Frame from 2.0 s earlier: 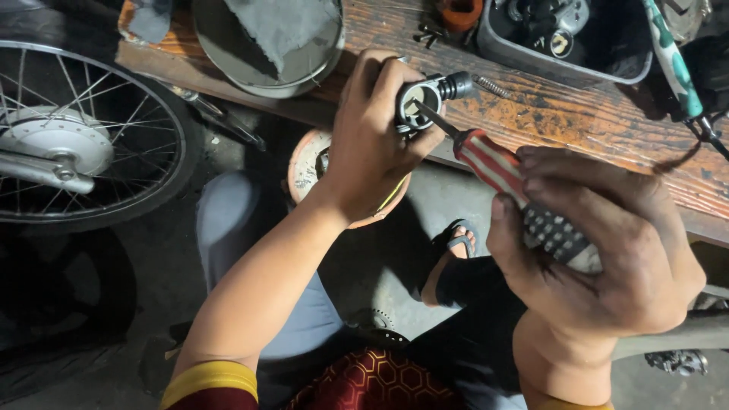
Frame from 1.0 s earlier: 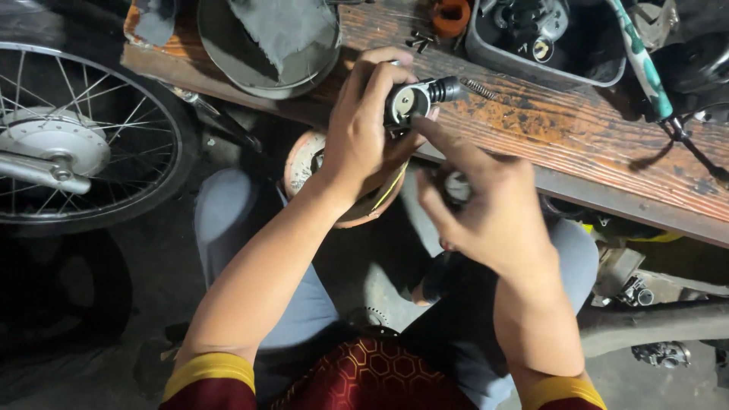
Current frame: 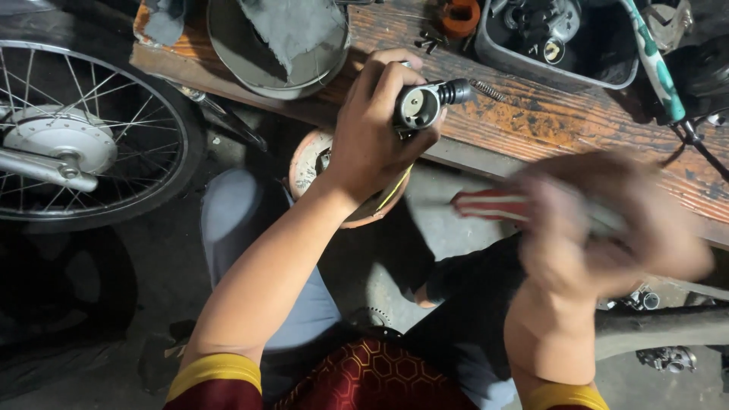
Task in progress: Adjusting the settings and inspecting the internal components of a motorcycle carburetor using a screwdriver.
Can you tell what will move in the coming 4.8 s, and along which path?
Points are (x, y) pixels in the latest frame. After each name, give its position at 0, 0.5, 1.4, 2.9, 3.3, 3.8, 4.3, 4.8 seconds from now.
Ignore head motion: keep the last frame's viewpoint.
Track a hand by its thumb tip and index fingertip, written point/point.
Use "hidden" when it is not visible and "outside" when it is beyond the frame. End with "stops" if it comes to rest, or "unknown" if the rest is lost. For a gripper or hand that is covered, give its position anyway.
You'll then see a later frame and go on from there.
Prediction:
screwdriver with American flag handle: (507, 206) (512, 167) (481, 174) hidden (451, 180) (449, 181) (473, 178) (451, 183)
right hand: (545, 165)/(547, 183) (587, 221)/(590, 206) (488, 256)/(532, 217) (492, 183)/(462, 148) (432, 166)/(431, 101) (434, 168)/(421, 105) (441, 154)/(433, 112) (436, 167)/(422, 107)

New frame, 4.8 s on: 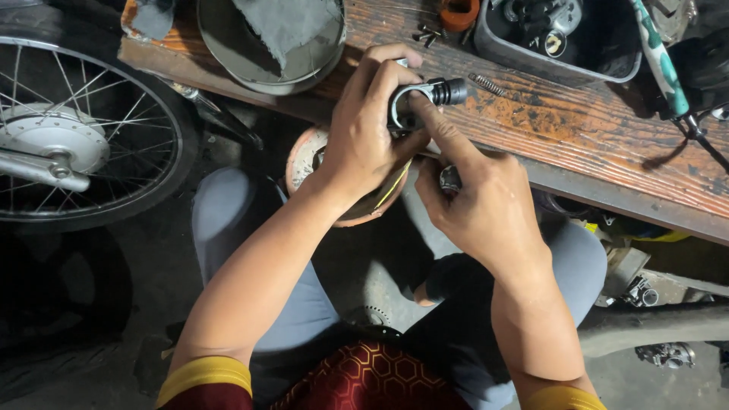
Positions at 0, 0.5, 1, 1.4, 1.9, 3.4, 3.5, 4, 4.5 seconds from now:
metal carburetor with black cap: (416, 100) (416, 113) (421, 120) (419, 119) (427, 125) (430, 126) (431, 121) (467, 116) (517, 138)
screwdriver with American flag handle: (450, 180) (476, 206) (483, 199) (483, 198) (492, 197) (487, 203) (485, 202) (495, 219) (512, 225)
left hand: (433, 118)/(415, 86) (444, 125)/(421, 93) (449, 135)/(425, 106) (448, 133)/(419, 104) (456, 148)/(425, 108) (455, 150)/(429, 108) (462, 151)/(429, 105) (472, 155)/(455, 93) (500, 179)/(508, 147)
right hand: (434, 164)/(420, 101) (468, 121)/(455, 126) (478, 115)/(460, 91) (483, 128)/(455, 127) (460, 128)/(461, 127) (467, 143)/(477, 109) (479, 146)/(483, 84) (481, 164)/(495, 80) (542, 173)/(545, 88)

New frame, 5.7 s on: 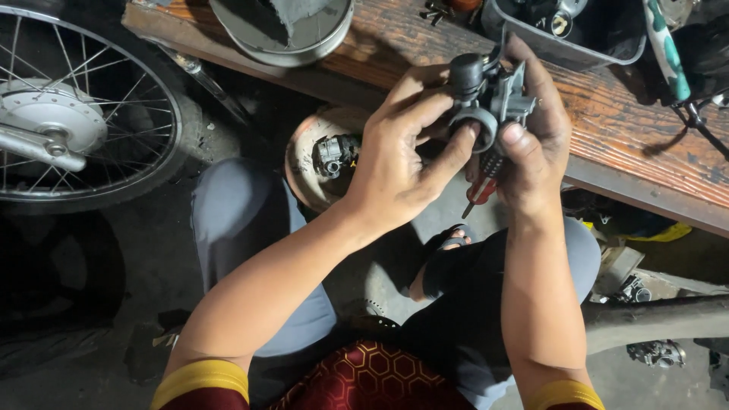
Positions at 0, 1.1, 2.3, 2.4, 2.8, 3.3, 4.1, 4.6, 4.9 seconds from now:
metal carburetor with black cap: (484, 102) (476, 111) (475, 113) (477, 114) (475, 108) (440, 73) (433, 66) (426, 62) (416, 55)
screwdriver with American flag handle: (483, 183) (489, 192) (495, 192) (497, 192) (496, 198) (522, 208) (554, 220) (547, 208) (546, 187)
left hand: (476, 131)/(479, 93) (465, 138)/(463, 123) (463, 143)/(471, 60) (466, 148)/(472, 75) (465, 140)/(467, 78) (438, 120)/(416, 44) (421, 130)/(386, 49) (414, 136)/(387, 46) (417, 113)/(370, 36)
right hand: (510, 128)/(514, 43) (496, 127)/(492, 54) (500, 129)/(489, 62) (501, 131)/(491, 63) (513, 120)/(509, 54) unknown

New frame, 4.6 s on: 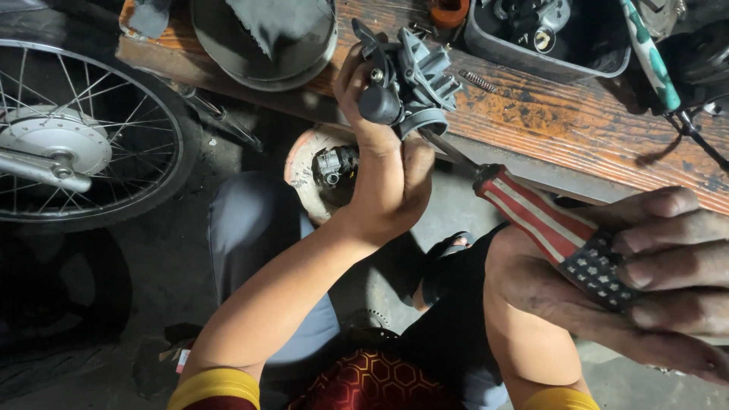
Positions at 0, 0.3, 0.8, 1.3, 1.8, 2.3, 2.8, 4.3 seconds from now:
metal carburetor with black cap: (408, 83) (396, 78) (355, 67) (369, 67) (373, 69) (381, 70) (370, 70) (352, 67)
screwdriver with American flag handle: (538, 222) (525, 209) (496, 204) (503, 235) (520, 213) (524, 223) (515, 217) (494, 202)
left hand: (401, 154)/(366, 71) (402, 132)/(350, 62) (364, 117)/(329, 68) (376, 121)/(373, 113) (389, 120)/(404, 129) (387, 121)/(335, 54) (381, 131)/(311, 56) (366, 117)/(315, 59)
right hand: (609, 274)/(692, 365) (625, 312)/(624, 269) (526, 275)/(565, 229) (523, 303)/(543, 272) (536, 277)/(601, 235) (557, 282)/(610, 246) (538, 284)/(595, 232) (543, 260)/(557, 206)

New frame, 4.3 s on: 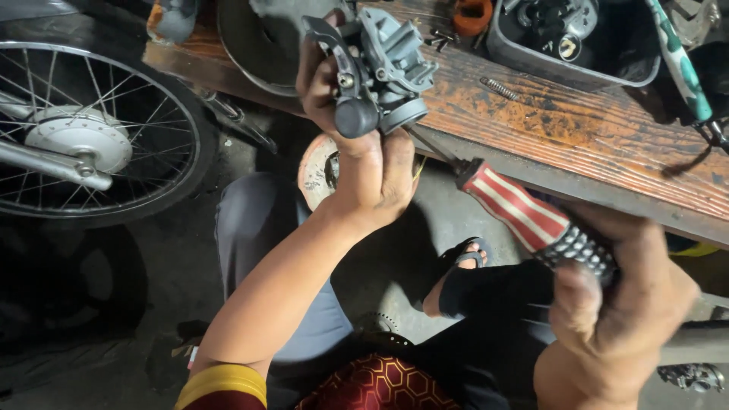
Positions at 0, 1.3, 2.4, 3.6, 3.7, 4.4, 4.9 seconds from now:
metal carburetor with black cap: (378, 72) (388, 66) (393, 65) (423, 85) (429, 89) (470, 113) (492, 138)
screwdriver with American flag handle: (518, 211) (525, 204) (532, 204) (647, 151) (622, 114) (576, 102) (574, 102)
left hand: (389, 122)/(342, 64) (389, 119)/(343, 52) (397, 120)/(359, 63) (410, 115)/(399, 64) (421, 118)/(414, 91) (487, 153)/(467, 93) (495, 171)/(483, 125)
right hand: (570, 272)/(584, 217) (588, 271)/(638, 211) (596, 273)/(638, 219) (711, 201)/(699, 189) (679, 160)/(683, 129) (611, 134)/(625, 105) (569, 129)/(534, 110)

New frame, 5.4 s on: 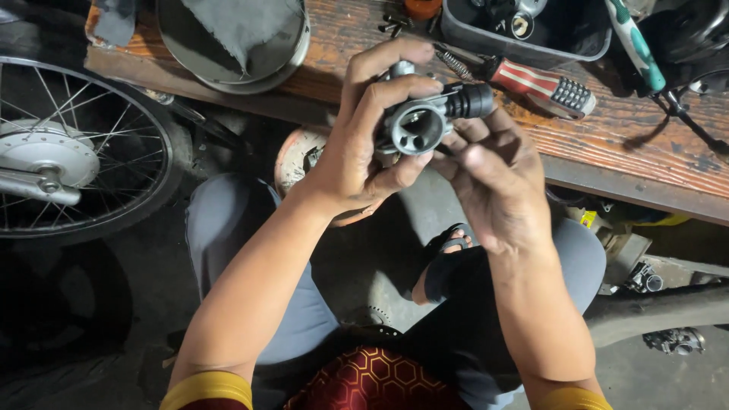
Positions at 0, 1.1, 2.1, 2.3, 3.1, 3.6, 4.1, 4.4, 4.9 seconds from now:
metal carburetor with black cap: (425, 114) (422, 163) (414, 120) (416, 125) (406, 138) (409, 132) (408, 124) (405, 122) (409, 132)
left hand: (423, 156)/(435, 87) (409, 199)/(417, 134) (435, 151)/(409, 99) (433, 157)/(413, 102) (437, 180)/(414, 112) (445, 169)/(412, 111) (442, 157)/(408, 112) (440, 151)/(399, 106) (441, 167)/(410, 113)
right hand: (467, 152)/(461, 103) (468, 157)/(476, 115) (439, 143)/(439, 114) (435, 145)/(440, 119) (429, 168)/(444, 129) (434, 166)/(444, 110) (432, 153)/(445, 126) (425, 146)/(432, 137) (430, 164)/(444, 96)

